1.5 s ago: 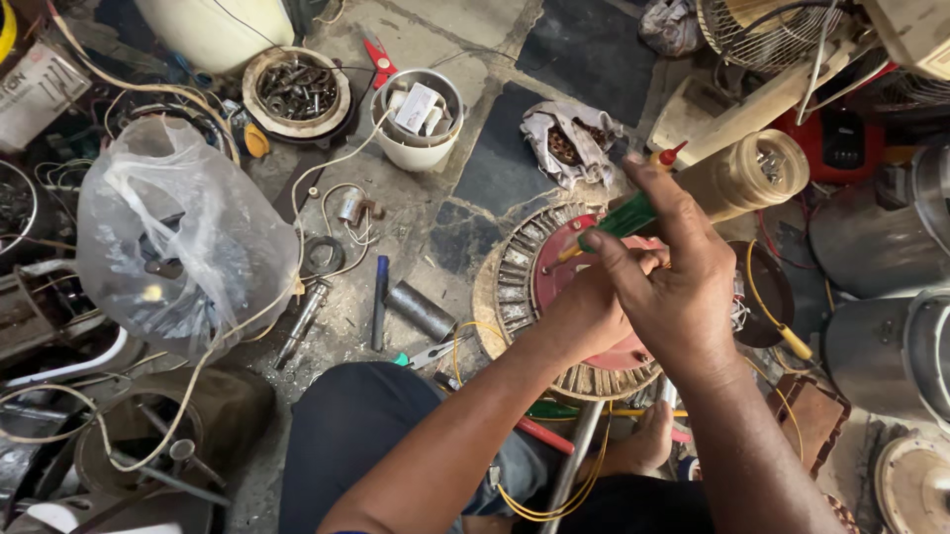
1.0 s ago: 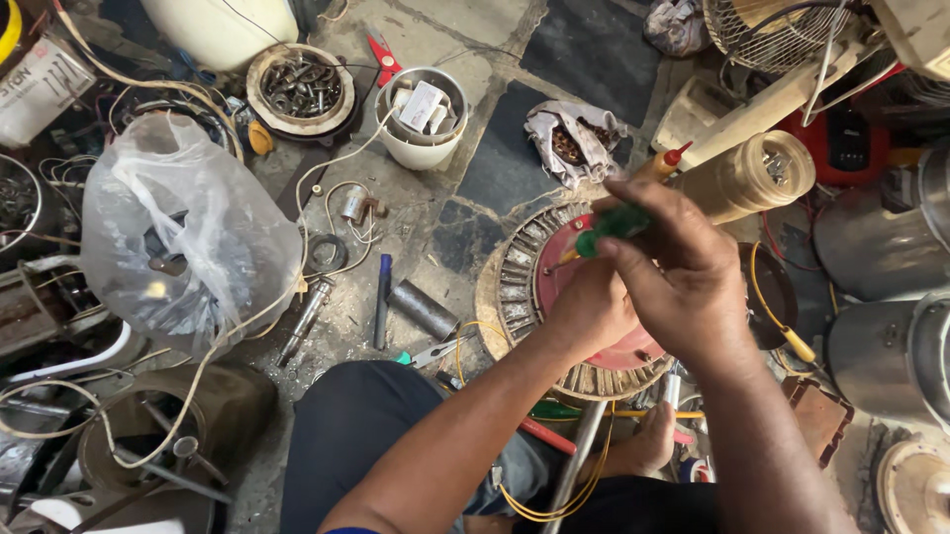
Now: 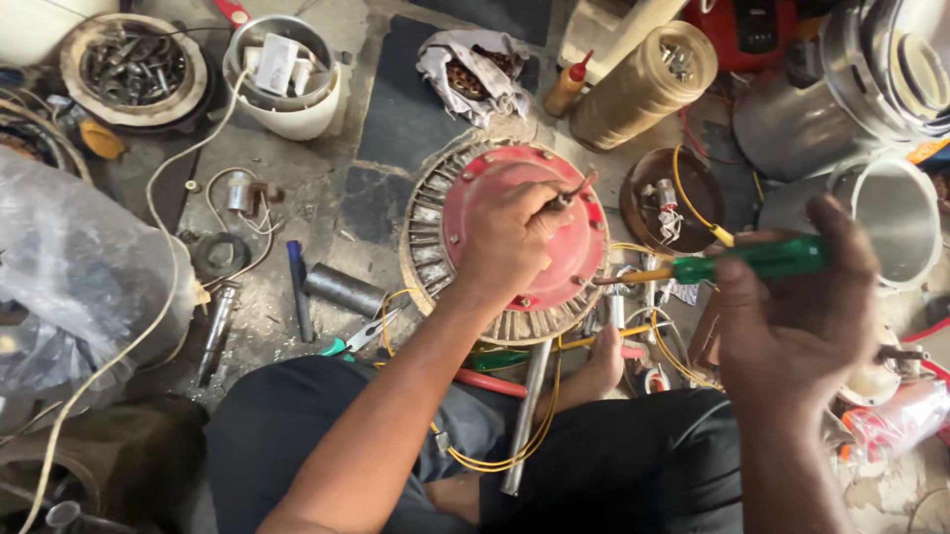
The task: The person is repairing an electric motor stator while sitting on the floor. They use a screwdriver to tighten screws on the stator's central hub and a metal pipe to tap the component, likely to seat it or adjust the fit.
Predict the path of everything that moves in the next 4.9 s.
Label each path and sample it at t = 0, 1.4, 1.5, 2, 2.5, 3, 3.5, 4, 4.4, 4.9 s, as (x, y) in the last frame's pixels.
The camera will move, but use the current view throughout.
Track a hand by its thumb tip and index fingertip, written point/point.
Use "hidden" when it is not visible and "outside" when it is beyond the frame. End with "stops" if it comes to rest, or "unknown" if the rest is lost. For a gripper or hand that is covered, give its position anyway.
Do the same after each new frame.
green-handled screwdriver: (720, 266) (695, 252) (697, 252) (695, 250) (685, 252) (694, 242) (686, 240) (739, 214) (615, 103) (603, 91)
left hand: (566, 215)/(567, 194) (570, 211)/(562, 191) (573, 214)/(565, 191) (570, 213)/(565, 189) (574, 210)/(565, 188) (577, 221)/(567, 196) (583, 207)/(561, 193) (567, 215)/(566, 165) (551, 226)/(539, 191) (547, 204)/(551, 183)
right hand: (726, 256)/(824, 212) (699, 253)/(759, 207) (700, 251)/(760, 206) (700, 252)/(762, 209) (701, 249)/(753, 202) (700, 259)/(764, 197) (682, 250)/(744, 193) (722, 218)/(810, 171) (609, 106)/(663, 33) (593, 89)/(649, 11)

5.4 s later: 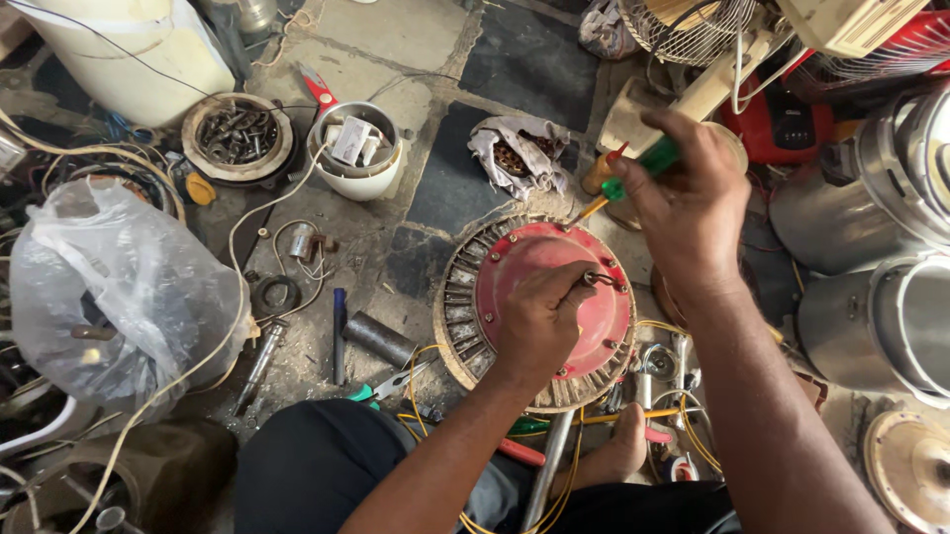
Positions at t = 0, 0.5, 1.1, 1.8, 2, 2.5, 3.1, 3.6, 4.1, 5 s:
green-handled screwdriver: (626, 178) (625, 170) (632, 169) (620, 178) (622, 183) (797, 337) (735, 333) (724, 324) (717, 329) (810, 431)
motor stator with red hub: (540, 307) (535, 310) (538, 309) (537, 311) (537, 314) (552, 322) (556, 332) (552, 330) (548, 331) (554, 347)
left hand: (588, 285)/(590, 267) (601, 287)/(569, 278) (592, 287)/(596, 270) (606, 289)/(590, 269) (605, 299)/(597, 277) (600, 286)/(596, 268) (596, 296)/(588, 282) (594, 296)/(585, 275) (593, 296)/(584, 279) (606, 304)/(601, 283)
right hand: (622, 169)/(653, 116) (617, 162)/(649, 111) (617, 160)/(661, 125) (623, 188)/(620, 138) (621, 185)/(622, 143) (800, 323)/(903, 276) (727, 325)/(799, 268) (719, 315)/(779, 263) (701, 314)/(754, 266) (816, 417)/(901, 398)

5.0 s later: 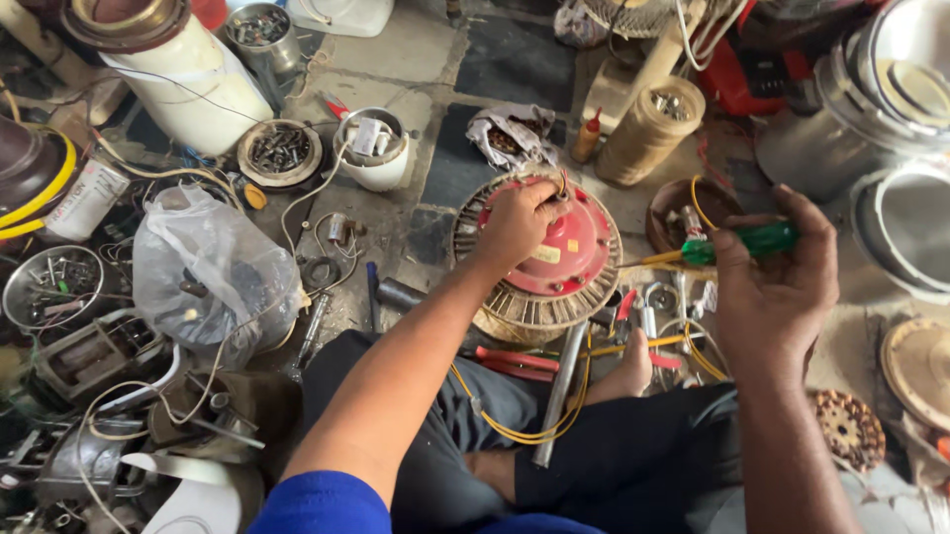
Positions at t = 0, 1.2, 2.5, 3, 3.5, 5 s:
green-handled screwdriver: (718, 248) (653, 191) (646, 182) (646, 192) (643, 191) (581, 455)
left hand: (572, 204)/(568, 190) (561, 204)/(562, 187) (562, 204)/(563, 191) (561, 203)/(561, 187) (559, 204)/(560, 187) (495, 207)/(495, 177)
right hand: (722, 236)/(774, 203) (650, 188)/(679, 139) (641, 184)/(659, 124) (647, 196)/(658, 173) (646, 192)/(656, 170) (583, 448)/(602, 446)

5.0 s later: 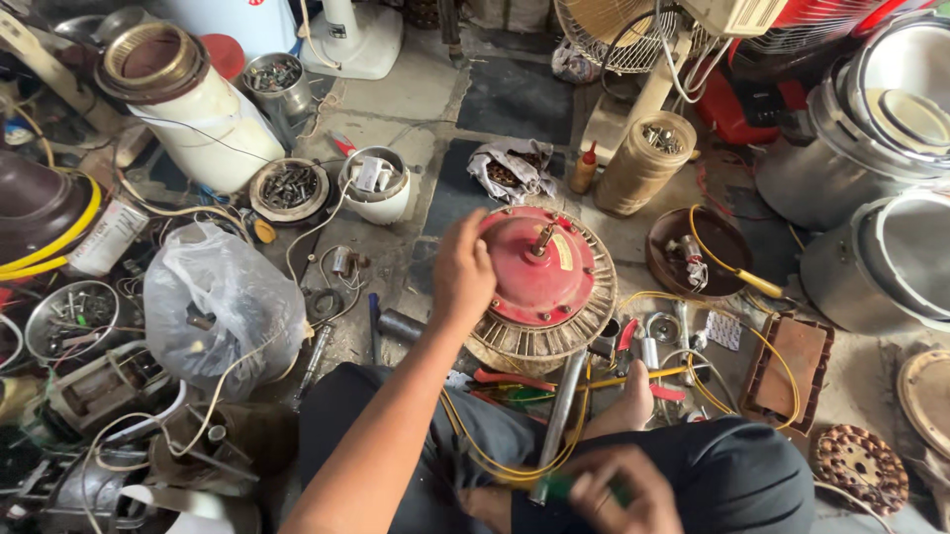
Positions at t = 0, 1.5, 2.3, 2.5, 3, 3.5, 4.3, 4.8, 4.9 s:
green-handled screwdriver: (572, 488) (489, 503) stops
short thick metal pipe: hidden (753, 256) (648, 274) (645, 273) (706, 269) (747, 257) (627, 259) stops
left hand: (482, 243)/(480, 215) (470, 249)/(460, 228) (545, 238)/(533, 218) (502, 292)/(455, 270) (461, 234)/(455, 228) (457, 246)/(452, 233) (539, 237)/(535, 226) (553, 224)/(544, 211) (565, 206)/(553, 204)
right hand: (573, 480)/(592, 479) (744, 269)/(760, 251) (645, 287)/(665, 267) (640, 288)/(662, 266) (722, 286)/(710, 276) (729, 254)/(728, 249) (632, 277)/(641, 252) (625, 277)/(638, 253) (624, 280)/(638, 257)

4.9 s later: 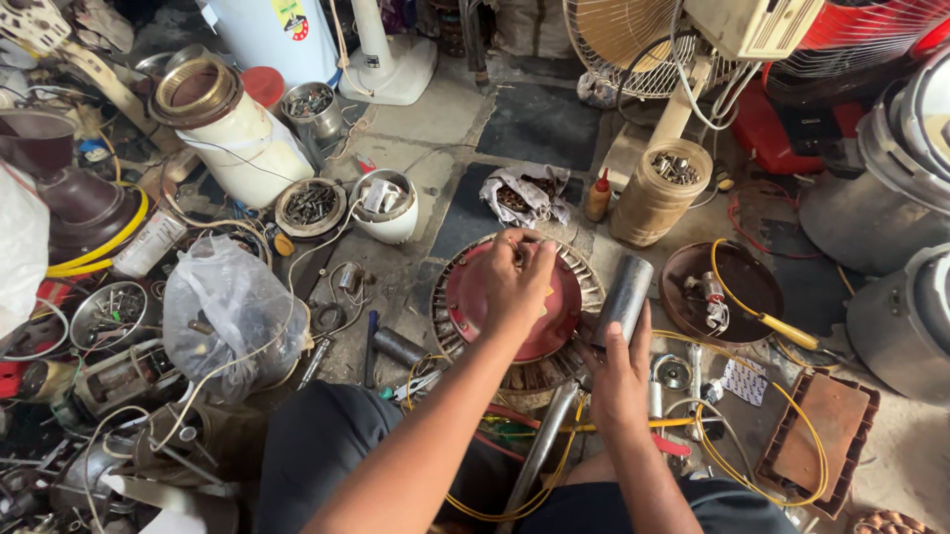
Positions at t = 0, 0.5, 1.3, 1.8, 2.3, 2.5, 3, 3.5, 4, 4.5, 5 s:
short thick metal pipe: (622, 301) (615, 314) (752, 288) (801, 297) (665, 335) (620, 320) (606, 323) (694, 376) (632, 421) (640, 409) (630, 409)
left hand: (548, 245)/(539, 241) (542, 250)/(529, 248) (452, 259)/(453, 248) (442, 265)/(444, 255) (474, 267)/(467, 241) (514, 284)/(502, 256) (523, 274)/(517, 270) (473, 533)/(481, 527) outside outside outside
right hand: (615, 328)/(642, 302) (617, 336)/(623, 308) (744, 293)/(757, 270) (786, 270)/(846, 283) (642, 336)/(642, 330) (599, 340)/(607, 327) (585, 340)/(601, 324) (675, 379)/(666, 382) (632, 446)/(657, 404) (648, 411)/(653, 393) (627, 400)/(637, 384)

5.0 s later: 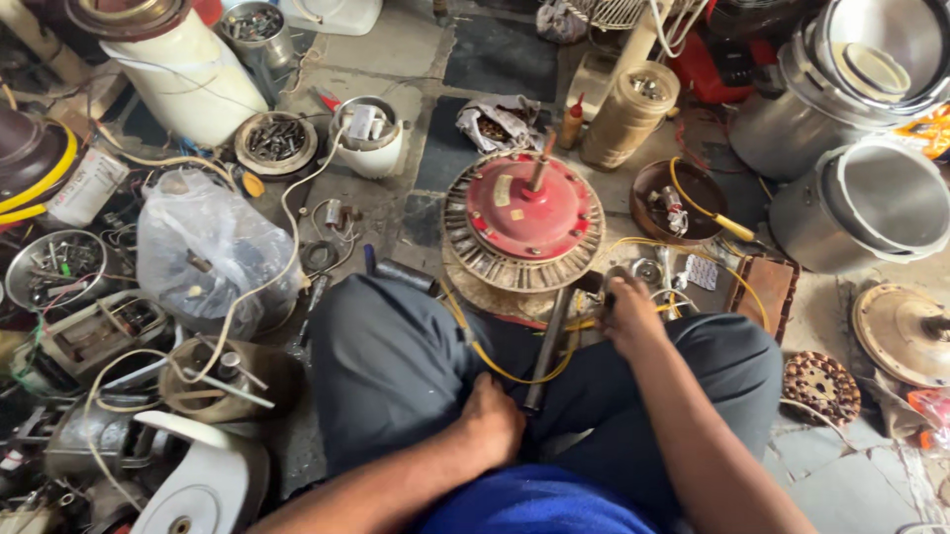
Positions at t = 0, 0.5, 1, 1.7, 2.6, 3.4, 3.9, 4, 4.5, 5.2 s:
green-handled screwdriver: hidden (556, 306) (608, 166) (573, 186) (581, 200) (649, 110) (623, 107) (622, 106) (614, 107) (528, 76)
left hand: (511, 434)/(502, 428) (538, 326)/(552, 279) (536, 217)/(536, 206) (548, 228)/(542, 222) (548, 160)/(548, 141) (494, 146)/(487, 139) (529, 162)/(529, 140) (547, 163)/(546, 137) (551, 159)/(550, 148) (554, 162)/(552, 144)
right hand: (617, 282)/(620, 272) (599, 290)/(595, 263) (604, 141)/(624, 98) (553, 167)/(563, 125) (566, 191)/(566, 153) (654, 98)/(676, 53) (625, 97)/(639, 59) (624, 95)/(637, 60) (607, 98)/(617, 75) (532, 80)/(535, 29)

